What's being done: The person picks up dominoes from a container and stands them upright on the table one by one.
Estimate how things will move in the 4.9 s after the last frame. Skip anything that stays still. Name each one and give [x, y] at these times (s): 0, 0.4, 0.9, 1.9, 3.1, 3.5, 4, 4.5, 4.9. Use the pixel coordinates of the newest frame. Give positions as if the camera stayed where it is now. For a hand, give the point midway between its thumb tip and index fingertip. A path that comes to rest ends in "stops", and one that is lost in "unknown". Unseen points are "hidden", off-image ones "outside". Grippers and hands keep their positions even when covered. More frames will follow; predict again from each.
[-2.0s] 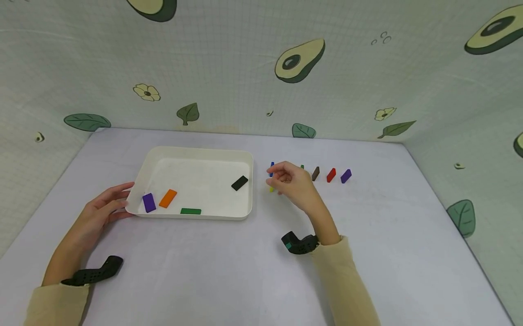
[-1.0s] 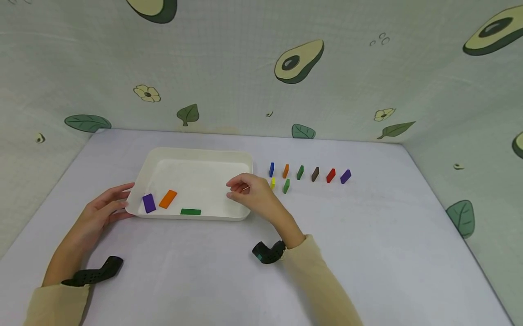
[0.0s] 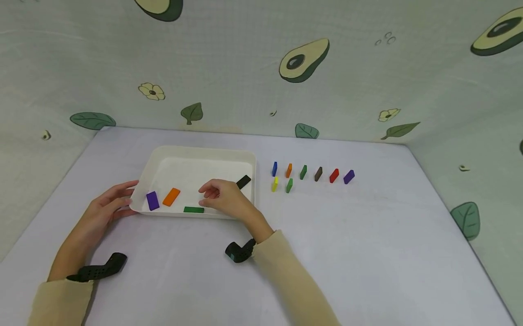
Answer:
purple domino: [153, 201] [153, 201] [153, 201] [152, 200] [156, 201] [156, 201] [160, 201] [172, 197] [186, 195]
right hand: [198, 200] [176, 201] [157, 200] [149, 200] [154, 201] [153, 198] [159, 199] [173, 196] [188, 196]

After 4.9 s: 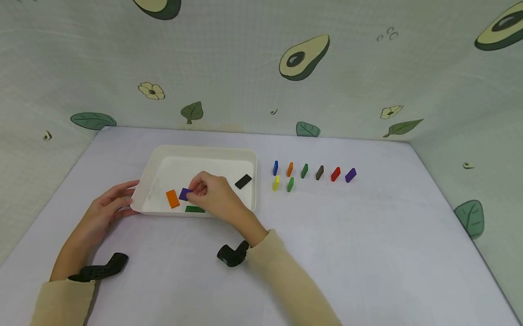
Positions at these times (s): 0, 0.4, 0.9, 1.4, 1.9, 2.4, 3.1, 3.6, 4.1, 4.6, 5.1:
purple domino: [186, 195] [208, 188] [240, 179] [275, 173] [303, 171] [310, 177] [307, 184] stops
right hand: [188, 195] [213, 189] [248, 181] [285, 174] [313, 172] [319, 178] [317, 186] [313, 187] [312, 188] stops

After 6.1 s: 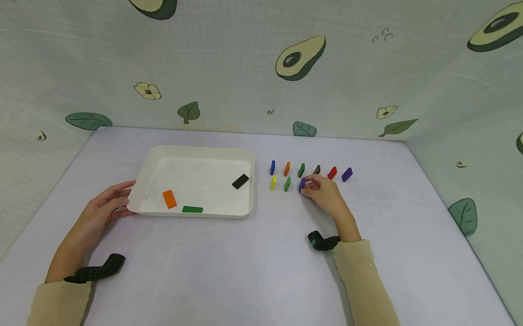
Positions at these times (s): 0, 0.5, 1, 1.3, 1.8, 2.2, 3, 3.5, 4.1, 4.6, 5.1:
black domino: [240, 181] [240, 181] [240, 181] [240, 181] [240, 181] [240, 181] [240, 181] [240, 181] [229, 191] [226, 197] [224, 199]
right hand: [306, 186] [306, 185] [306, 180] [295, 181] [272, 186] [246, 188] [225, 186] [222, 183] [223, 188] [228, 197] [228, 199]

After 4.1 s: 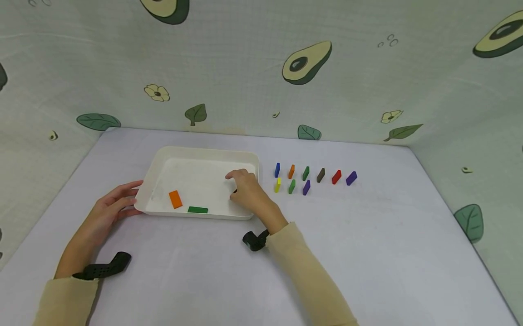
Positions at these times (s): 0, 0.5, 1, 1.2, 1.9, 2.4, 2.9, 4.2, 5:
black domino: [235, 191] [232, 197] [230, 199] [229, 198] [230, 191] [236, 187] [252, 184] [314, 174] [328, 177]
right hand: [228, 189] [233, 198] [233, 200] [231, 199] [227, 193] [233, 189] [250, 186] [313, 177] [331, 177]

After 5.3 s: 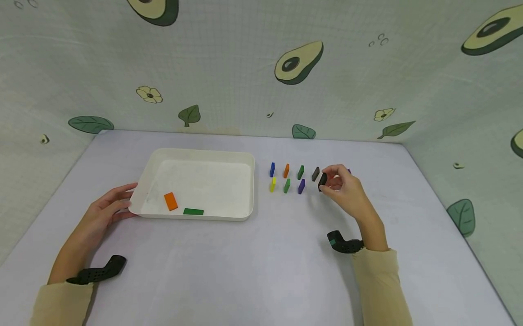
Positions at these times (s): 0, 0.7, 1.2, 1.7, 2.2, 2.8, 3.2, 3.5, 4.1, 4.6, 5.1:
right hand: [326, 181] [324, 189] [321, 190] [321, 189] [322, 189] [322, 189] [321, 188] [322, 188] [323, 184] [318, 181] [292, 188]

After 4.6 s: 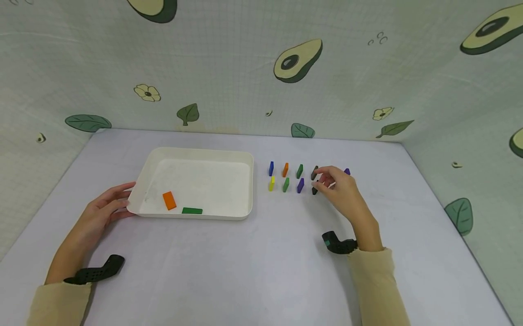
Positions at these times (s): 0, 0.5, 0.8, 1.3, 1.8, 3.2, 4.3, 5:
right hand: [317, 180] [291, 187] [270, 194] [241, 198] [215, 200] [191, 212] [198, 208] [199, 207]

